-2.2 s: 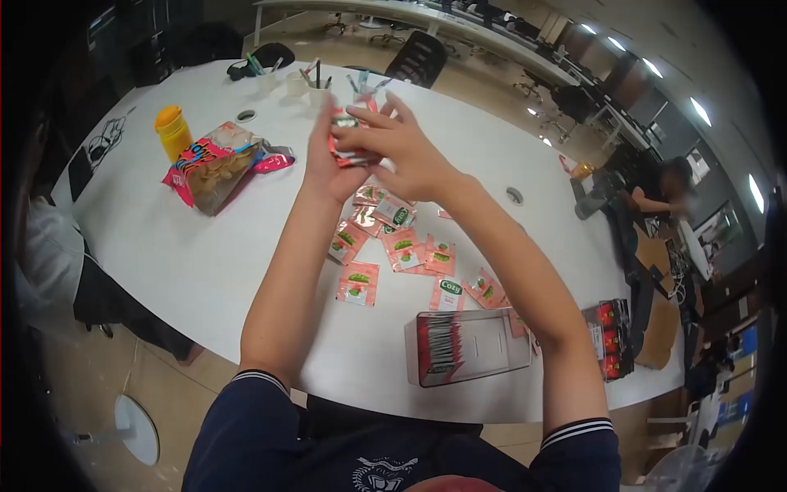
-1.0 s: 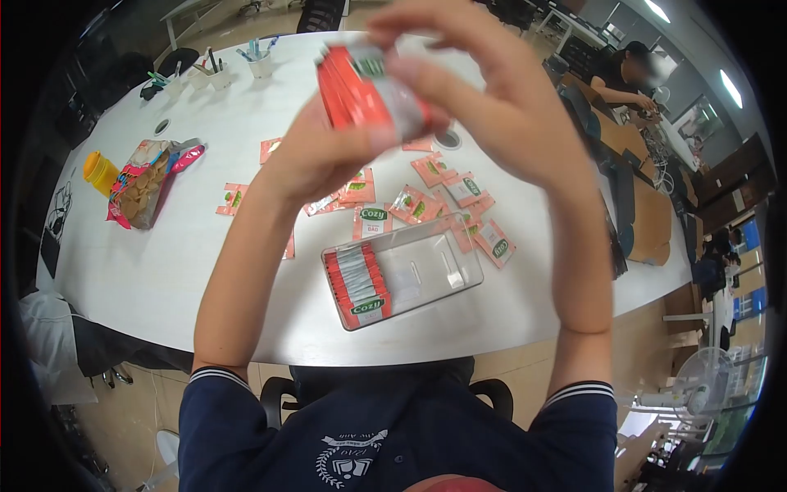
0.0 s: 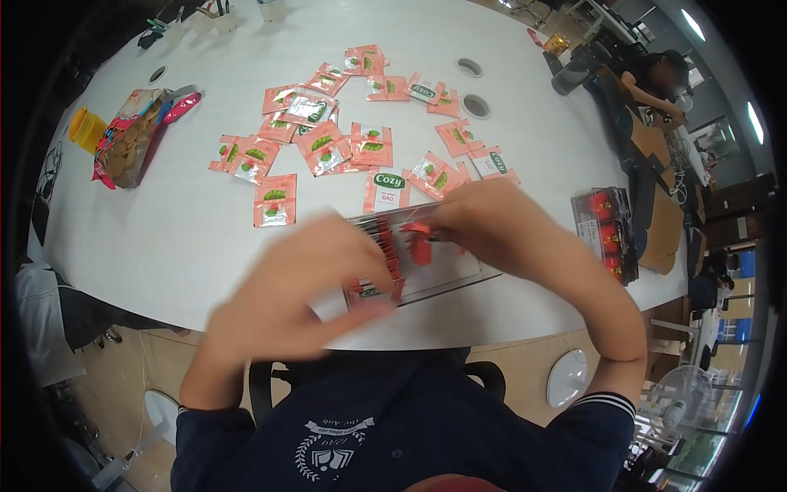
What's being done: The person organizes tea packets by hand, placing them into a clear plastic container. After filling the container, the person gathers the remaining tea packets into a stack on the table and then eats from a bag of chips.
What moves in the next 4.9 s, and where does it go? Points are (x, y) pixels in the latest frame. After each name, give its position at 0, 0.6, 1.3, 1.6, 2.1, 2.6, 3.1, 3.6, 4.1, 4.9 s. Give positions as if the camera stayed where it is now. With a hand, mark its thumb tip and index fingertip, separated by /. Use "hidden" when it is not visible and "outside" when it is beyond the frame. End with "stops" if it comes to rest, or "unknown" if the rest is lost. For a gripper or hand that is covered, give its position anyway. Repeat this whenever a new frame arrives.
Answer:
left hand: (381, 317)/(383, 291) (420, 341)/(434, 331) (415, 344)/(431, 330) (415, 344)/(430, 329) (413, 343)/(430, 328) (415, 342)/(430, 328) stops
right hand: (448, 233)/(444, 229) (443, 253)/(415, 179) (426, 231)/(396, 188) (426, 232)/(397, 189) (417, 250)/(394, 185) (415, 251)/(394, 187) (415, 255)/(392, 190) (466, 248)/(471, 240) (444, 249)/(453, 240) (415, 255)/(458, 259)

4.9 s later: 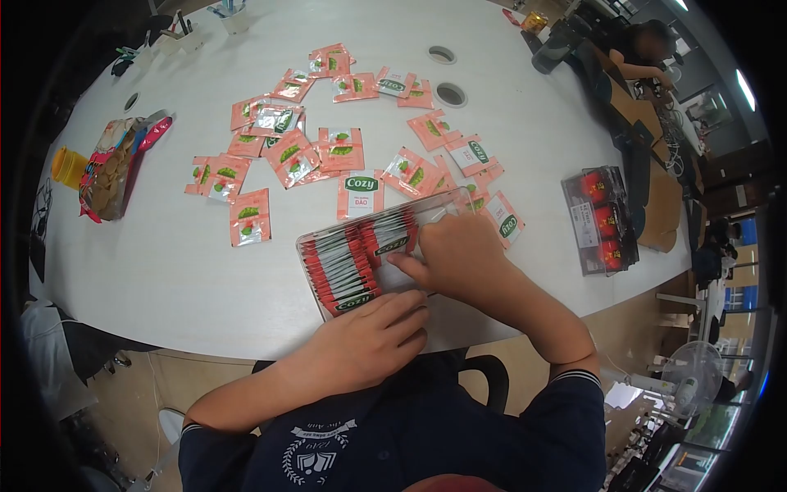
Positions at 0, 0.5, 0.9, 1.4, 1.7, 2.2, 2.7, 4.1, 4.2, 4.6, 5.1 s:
pink Cozy tea packet: (504, 220) (504, 220) (504, 220) (504, 220) (504, 220) (504, 220) (502, 234) (408, 238) (406, 246) (396, 265) (393, 266)
left hand: (400, 347)/(413, 334) (402, 344)/(416, 333) (403, 364)/(415, 353) unknown
right hand: (392, 261)/(439, 260) (395, 263)/(435, 257) (507, 166)/(520, 178) unknown

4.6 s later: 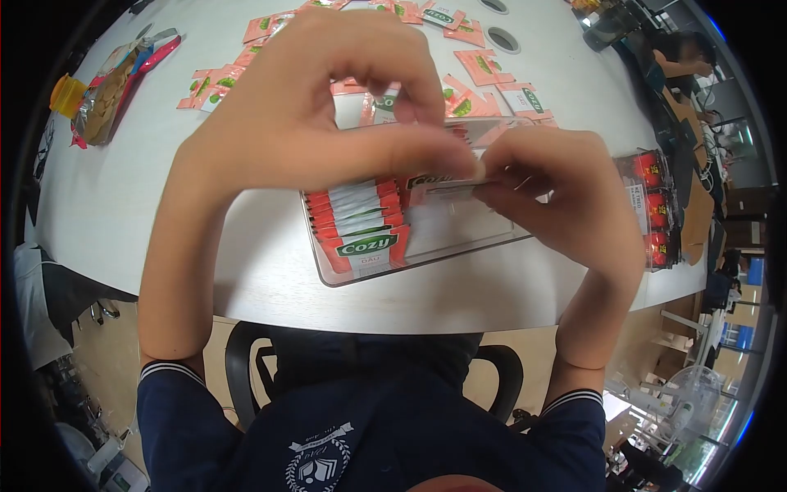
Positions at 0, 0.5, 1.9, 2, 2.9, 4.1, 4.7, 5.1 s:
pink Cozy tea packet: (449, 183) (434, 197) stops
pink Cozy tea packet: hidden hidden (539, 179) (540, 179) (428, 196) (435, 193) (464, 211) (551, 170)
left hand: (429, 155)/(415, 130) (441, 126)/(414, 106) (414, 90)/(361, 97) (412, 89)/(363, 96) (416, 82)/(353, 92) (418, 82)/(363, 92) (411, 88)/(369, 87) (465, 182)/(505, 114)
right hand: (490, 192)/(492, 171) (465, 193)/(486, 176) (542, 161)/(546, 139) (544, 160)/(550, 134) (462, 201)/(473, 195) (442, 200)/(447, 157) (483, 211)/(482, 194) (633, 251)/(614, 27)

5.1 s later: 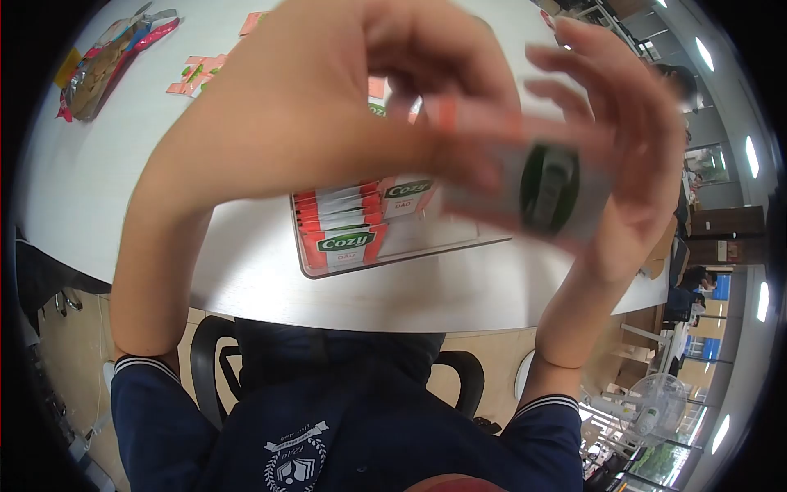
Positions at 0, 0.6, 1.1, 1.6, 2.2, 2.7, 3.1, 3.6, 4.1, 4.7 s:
pink Cozy tea packet: (523, 178) (419, 198) (411, 207) (409, 197) (408, 204) stops
pink Cozy tea packet: (237, 148) (237, 148) (237, 148) (237, 148) (237, 148) (237, 148) (223, 144) (204, 60) (194, 55) (207, 78)
left hand: (451, 183)/(489, 131) (474, 114)/(450, 82) (455, 115)/(444, 97) (449, 111)/(436, 99) (439, 107)/(429, 92) (288, 87)/(287, 53) (234, 143)/(232, 101) (218, 28)/(206, 35) (207, 30)/(196, 37) (241, 76)/(240, 63)
right hand: (589, 240)/(588, 69) (444, 202)/(443, 187) (429, 213)/(441, 157) (424, 186)/(413, 124) (404, 201)/(398, 129) (441, 222)/(431, 111) (478, 181)/(508, 99) (487, 163)/(515, 97) (482, 161)/(505, 103) (480, 159)/(504, 102)

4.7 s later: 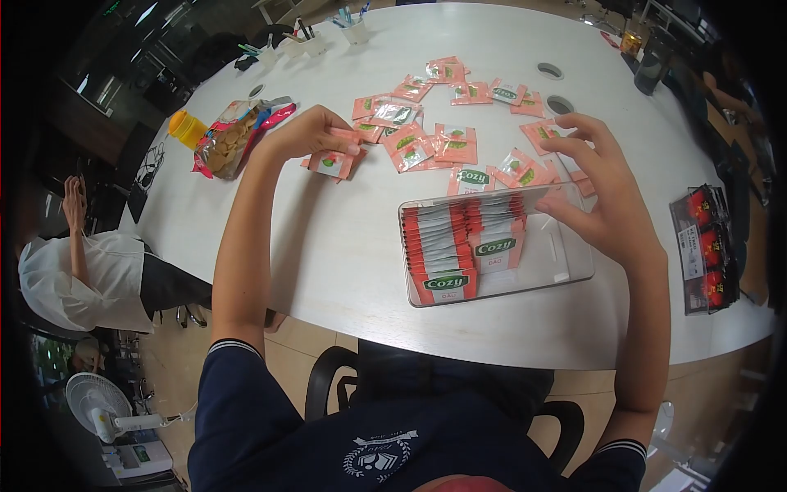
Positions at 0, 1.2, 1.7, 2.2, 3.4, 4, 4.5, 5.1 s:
pink Cozy tea packet: (332, 157) (338, 147) (315, 144) (288, 124) (527, 47) (578, 41) hidden hidden
pink Cozy tea packet: (352, 161) (331, 161) (311, 150) (285, 117) (514, 6) hidden hidden hidden
pink Cozy tea packet: (326, 159) (326, 159) (326, 159) (326, 159) (329, 150) (513, 2) hidden hidden
left hand: (358, 155)/(356, 144) (341, 145)/(335, 131) (310, 129)/(313, 130) (277, 117)/(282, 109) (331, 153)/(311, 145) (512, 9)/(532, 16) (539, 53)/(565, 26) (524, 60)/(539, 24)
right hand: (547, 204)/(552, 150) (557, 183)/(561, 146) (563, 174)/(566, 143) (566, 169)/(570, 143) (571, 47)/(577, 41) (586, 50)/(583, 38) (547, 22)/outside (523, 67)/outside

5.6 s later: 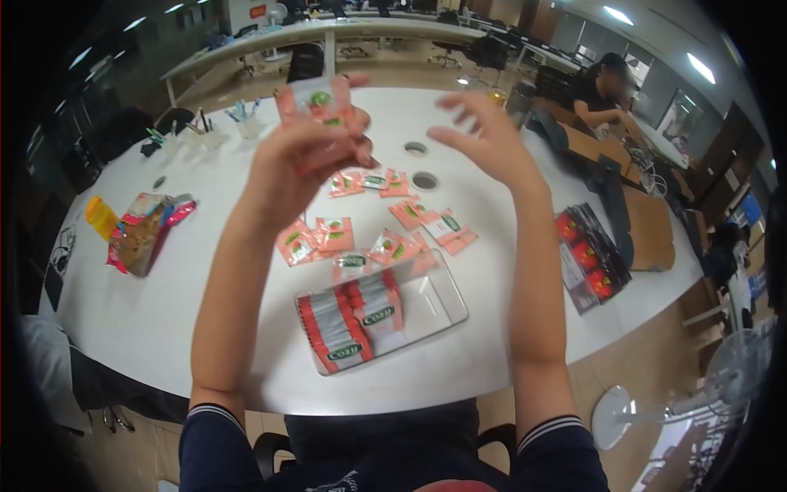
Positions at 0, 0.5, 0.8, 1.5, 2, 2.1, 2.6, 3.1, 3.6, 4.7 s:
pink Cozy tea packet: (444, 226) (448, 209) (441, 147) (378, 182) (333, 131) (332, 131) (325, 133) hidden hidden hidden
pink Cozy tea packet: (460, 241) (460, 241) (460, 241) (460, 241) (462, 221) (461, 221) (461, 211) (343, 147) (340, 133) hidden
pink Cozy tea packet: (411, 213) (411, 213) (411, 213) (411, 213) (411, 213) (411, 213) (411, 213) (411, 213) (411, 213) (352, 144)
left hand: (340, 136)/(360, 83) (331, 120)/(350, 71) (332, 95)/(370, 95) (346, 187)/(397, 145) (322, 119)/(348, 91) (325, 114)/(351, 92) (319, 100)/(346, 105) (330, 105)/(359, 109) (315, 96)/(361, 87) (291, 102)/(347, 98)
right hand: (429, 153)/(438, 115) (457, 222)/(451, 206) (467, 157)/(450, 150) (423, 170)/(377, 167) (468, 229)/(469, 210) (467, 230)/(464, 213) (472, 217)/(460, 201) (381, 176)/(347, 138) (366, 161)/(359, 135) (322, 185)/(346, 212)

